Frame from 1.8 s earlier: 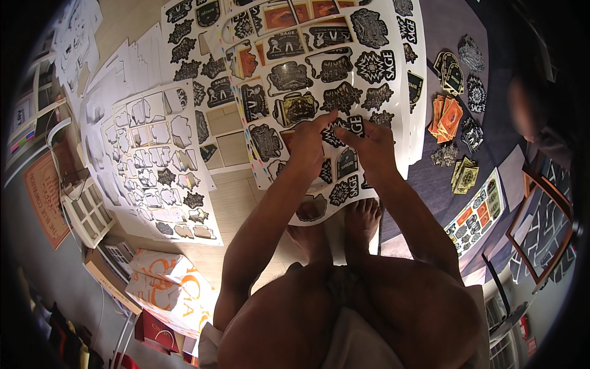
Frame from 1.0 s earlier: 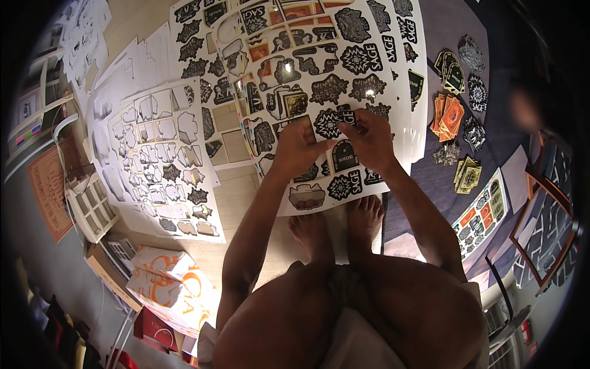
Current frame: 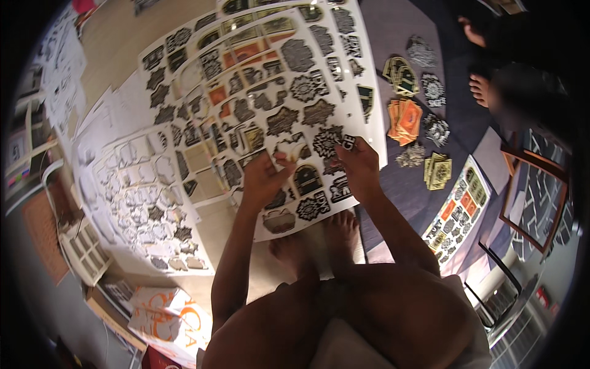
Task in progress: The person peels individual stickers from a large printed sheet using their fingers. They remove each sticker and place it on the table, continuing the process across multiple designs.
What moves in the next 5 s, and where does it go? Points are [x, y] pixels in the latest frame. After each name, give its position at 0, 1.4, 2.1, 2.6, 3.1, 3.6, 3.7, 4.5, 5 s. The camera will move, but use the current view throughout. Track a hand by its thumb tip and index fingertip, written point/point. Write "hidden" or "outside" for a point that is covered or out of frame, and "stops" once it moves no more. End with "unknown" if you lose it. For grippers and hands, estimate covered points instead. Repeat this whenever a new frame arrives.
large printed sticker sheet: [275, 113] [273, 118] [269, 110] [269, 112] [267, 112] [270, 111] [267, 111] [263, 109] [261, 105]
black SAGE sunburst sticker: [334, 142] [432, 89] stops
black and gold arch sticker: [307, 179] [306, 187] [312, 161] [312, 161] [311, 159] [377, 140] [374, 146] [401, 76] [401, 76]
black SAGE sunburst sticker: [313, 206] [310, 219] [316, 193] [314, 199] [318, 197] [316, 194] [312, 195] [310, 197] [315, 183]
black SAGE two-figure sticker: [341, 189] [347, 199] hidden hidden hidden [347, 171] [343, 173] [343, 173] [348, 158]
left hand: [293, 167]/[286, 158] [288, 167]/[285, 161] [298, 149]/[295, 152] [299, 147]/[297, 153] [298, 146]/[296, 152] [291, 148]/[291, 153] [288, 149]/[288, 154] [286, 148]/[288, 151] [273, 155]/[265, 156]
right hand: [340, 148]/[338, 142] [339, 149]/[334, 136] [307, 179]/[314, 150] [305, 176]/[315, 147] [320, 165]/[326, 165] [379, 152]/[380, 151] [380, 157]/[382, 154] [362, 173]/[371, 178] [324, 192]/[317, 187]

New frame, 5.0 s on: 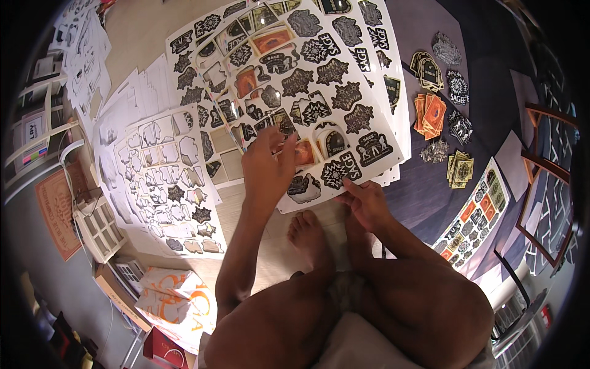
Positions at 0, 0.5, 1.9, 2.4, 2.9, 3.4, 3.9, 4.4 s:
large printed sticker sheet: [289, 90] [291, 90] [281, 98] [278, 95] stops
black SAGE sunburst sticker: [339, 171] [344, 169] [331, 175] [332, 169] stops
black SAGE two-figure sticker: [373, 148] [377, 145] [362, 152] [364, 145] [356, 141] stops
left hand: [300, 138]/[291, 140] [327, 164]/[323, 168] [326, 182]/[326, 166] [328, 175]/[326, 156] [323, 161]/[325, 161] [325, 158]/[327, 160] [325, 160]/[326, 163] [326, 184]/[324, 166]
right hand: [348, 181]/[341, 175] [342, 173]/[341, 161] [355, 162]/[346, 155] [368, 171]/[382, 175] [338, 167]/[355, 169] [338, 168]/[350, 172] [331, 174]/[336, 176] [332, 173]/[333, 170]

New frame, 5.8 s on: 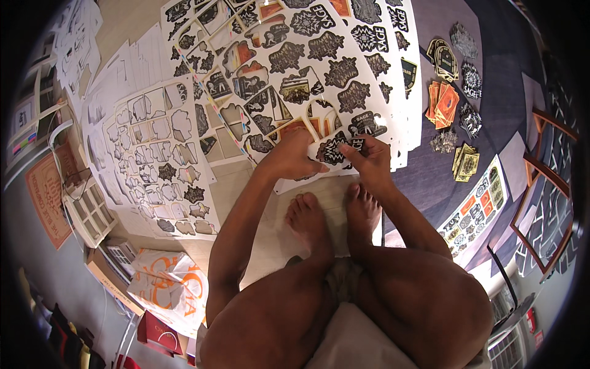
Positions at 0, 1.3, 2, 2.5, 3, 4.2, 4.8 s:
large printed sticker sheet: [281, 67] [282, 66] [281, 65] [285, 69] [284, 69] [289, 58] [291, 55]
black SAGE sunburst sticker: [337, 149] [476, 113] [491, 100] [472, 81] stops
black SAGE two-figure sticker: [367, 125] [355, 142] [356, 141] [365, 150] [345, 151] [363, 133] [365, 140]
left hand: [324, 170]/[328, 140] [316, 161]/[314, 145] [316, 158]/[314, 146] [311, 153]/[306, 167] [323, 145]/[311, 134] [342, 119]/[336, 128] [341, 119]/[334, 124]
right hand: [342, 148]/[343, 146] [481, 123]/[480, 122] [495, 112]/[492, 107] [383, 142]/[374, 138] [357, 147]/[351, 136] [360, 135]/[360, 122] [380, 132]/[369, 119]

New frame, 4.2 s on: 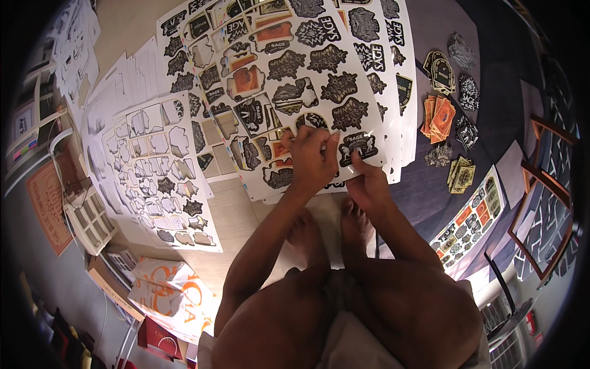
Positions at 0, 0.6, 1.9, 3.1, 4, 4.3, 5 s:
large printed sticker sheet: [283, 76] [285, 73] [275, 82] [274, 67] stops
black SAGE two-figure sticker: [357, 149] [359, 157] [360, 148] [353, 163] [468, 131] [473, 136] [467, 133]
left hand: [336, 137]/[330, 145] [335, 136]/[329, 142] [361, 157]/[348, 154] [350, 163]/[342, 164] [313, 153]/[308, 144] [300, 152]/[295, 144] [322, 153]/[315, 140]
right hand: [355, 152]/[354, 138] [374, 149]/[363, 135] [371, 137]/[374, 136] [371, 165]/[369, 159] [479, 142]/[478, 139] [486, 144]/[482, 141] [373, 110]/[385, 103]

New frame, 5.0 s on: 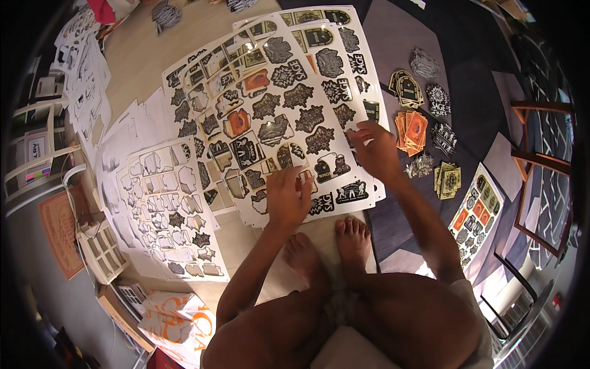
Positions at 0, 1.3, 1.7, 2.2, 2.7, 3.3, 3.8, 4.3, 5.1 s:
large printed sticker sheet: [261, 113] [266, 129] [267, 128] [269, 129] [269, 131] [267, 130] [271, 129] [271, 130] [271, 138]
left hand: [310, 181]/[302, 170] [301, 162]/[301, 179] [303, 162]/[306, 173] [304, 167]/[306, 177] [302, 166]/[308, 178] [316, 186]/[305, 181] [316, 189]/[304, 185] [317, 197]/[307, 188] [324, 181]/[322, 184]
right hand: [350, 136]/[361, 129] [325, 161]/[321, 157] [325, 163]/[318, 154] [326, 171]/[319, 156] [324, 175]/[315, 152] [320, 176]/[316, 155] [328, 174]/[322, 161] [326, 180]/[316, 167] [331, 160]/[325, 164]

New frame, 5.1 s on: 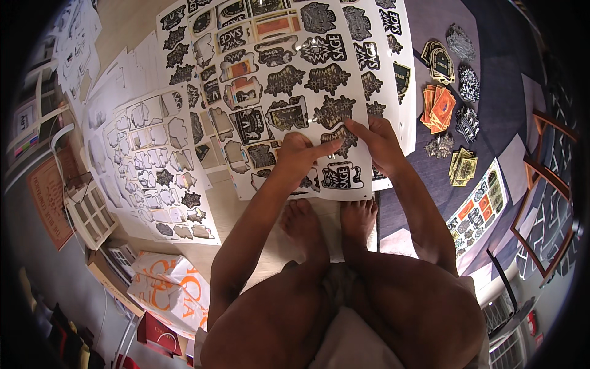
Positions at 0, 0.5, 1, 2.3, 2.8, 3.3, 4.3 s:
left hand: [337, 145]/[333, 147] [338, 145]/[338, 134] [331, 146]/[335, 135] [338, 139]/[340, 132] [342, 139]/[340, 130] [339, 147]/[340, 134] [335, 152]/[336, 136]
right hand: [348, 122]/[340, 125] [349, 121]/[332, 120] [347, 122]/[332, 124] [353, 153]/[343, 154] [354, 161]/[342, 162] [354, 173]/[345, 176] [345, 182]/[344, 187]

